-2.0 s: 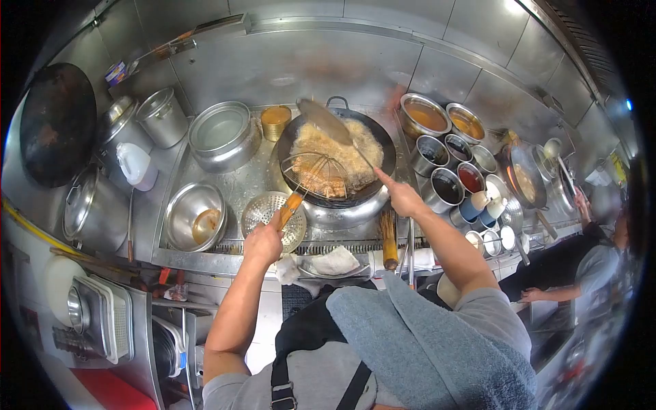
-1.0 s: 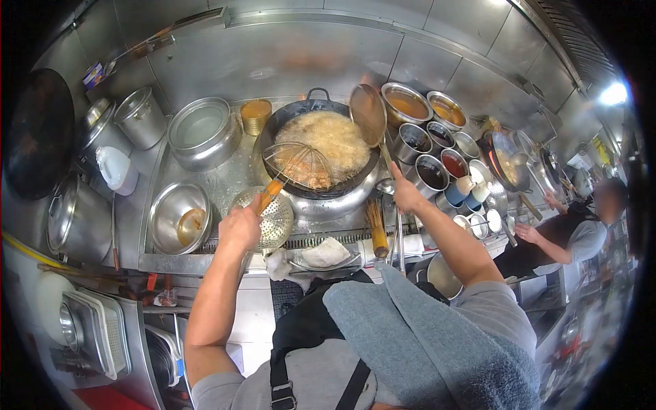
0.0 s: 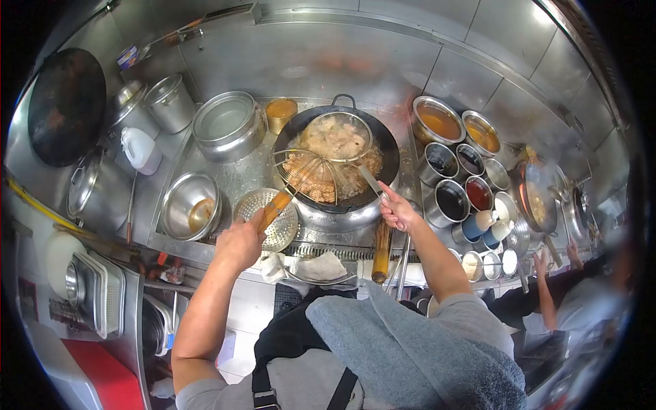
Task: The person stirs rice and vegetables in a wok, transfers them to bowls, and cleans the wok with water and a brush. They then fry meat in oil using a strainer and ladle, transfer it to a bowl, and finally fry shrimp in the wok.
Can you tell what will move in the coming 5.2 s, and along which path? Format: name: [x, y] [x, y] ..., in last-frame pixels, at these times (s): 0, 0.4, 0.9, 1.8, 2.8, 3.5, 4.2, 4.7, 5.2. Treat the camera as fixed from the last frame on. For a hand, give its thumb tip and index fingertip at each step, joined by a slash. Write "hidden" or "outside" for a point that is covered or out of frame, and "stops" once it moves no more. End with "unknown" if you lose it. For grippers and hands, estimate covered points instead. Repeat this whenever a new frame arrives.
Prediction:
wire spider strainer with wooden handle: [305, 177] [318, 183] [316, 173] [316, 173] [316, 173] [317, 158] [310, 142] [302, 120] [268, 113]
fine mesh skimmer with metal handle: [341, 138] [344, 129] [309, 133] [228, 175] [357, 119] [386, 135] [372, 147] [375, 125] [357, 150]
perforated steel colander scoop: [265, 219] [265, 219] [265, 219] [247, 202] stops
batch of fried meat pieces: [341, 138] [342, 131] [305, 138] [239, 207] [246, 202] stops
batch of battered fried shrimp: [310, 178] [323, 182] [329, 173] stops
left hand: [261, 235]/[259, 208] [281, 255]/[277, 234] [249, 286]/[245, 272] [235, 252]/[234, 245] [253, 254]/[251, 246] [277, 199]/[276, 179] [283, 195]/[287, 189] [284, 176]/[282, 164] [253, 200]/[246, 182]
right hand: [382, 197]/[380, 181] [390, 193]/[388, 176] [354, 217]/[357, 191] [303, 236]/[274, 207] [397, 219]/[395, 185] [411, 229]/[412, 200] [390, 228]/[394, 203] [408, 216]/[410, 186] [407, 249]/[403, 221]

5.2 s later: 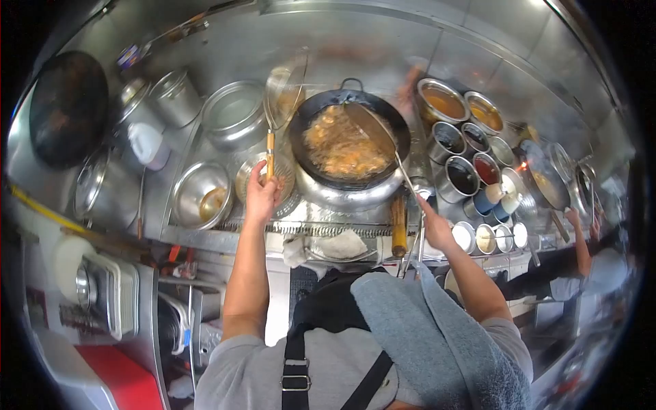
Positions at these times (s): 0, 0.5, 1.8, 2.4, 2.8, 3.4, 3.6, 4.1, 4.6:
wire spider strainer with wooden handle: [284, 94] [198, 192] stops
fine mesh skimmer with metal handle: [371, 128] [349, 114] [357, 159] stops
perforated steel colander scoop: [264, 181] [264, 181] [256, 181] [236, 147] [256, 191] [261, 181] stops
long steel ladle: [418, 191] hidden [250, 47] [238, 83] [255, 194] [376, 129] [468, 233] outside outside
batch of fried meat pieces: [263, 184] [263, 184] [249, 189] [219, 154] [247, 195] [375, 128] [468, 231] outside outside
left hand: [276, 177]/[268, 160] [201, 247]/[202, 244] [271, 255]/[266, 248] [264, 241]/[254, 232] [279, 247]/[275, 243] [314, 228]/[319, 213] [351, 280]/[365, 276] [358, 338]/[370, 341] [390, 397]/[399, 399]
right hand: [426, 219]/[421, 192] [391, 185]/[387, 159] [348, 233]/[333, 193] [332, 207]/[325, 164] [316, 238]/[302, 232] [416, 306]/[408, 270] [405, 367]/[418, 345] outside outside

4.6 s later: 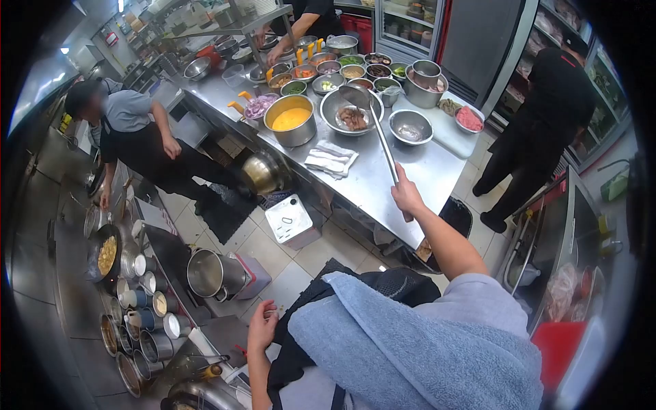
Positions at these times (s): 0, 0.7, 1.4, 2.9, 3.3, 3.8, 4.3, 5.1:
long steel ladle: [356, 99] [206, 189] [169, 375] [181, 367] [178, 378] stops
left hand: [276, 312]/[273, 299] [273, 310]/[270, 298] outside outside unknown
right hand: [395, 185]/[399, 161] [320, 215]/[299, 202] [212, 355]/[200, 350] [217, 333]/[200, 337] [204, 403]/[190, 404] outside outside [194, 406]/outside

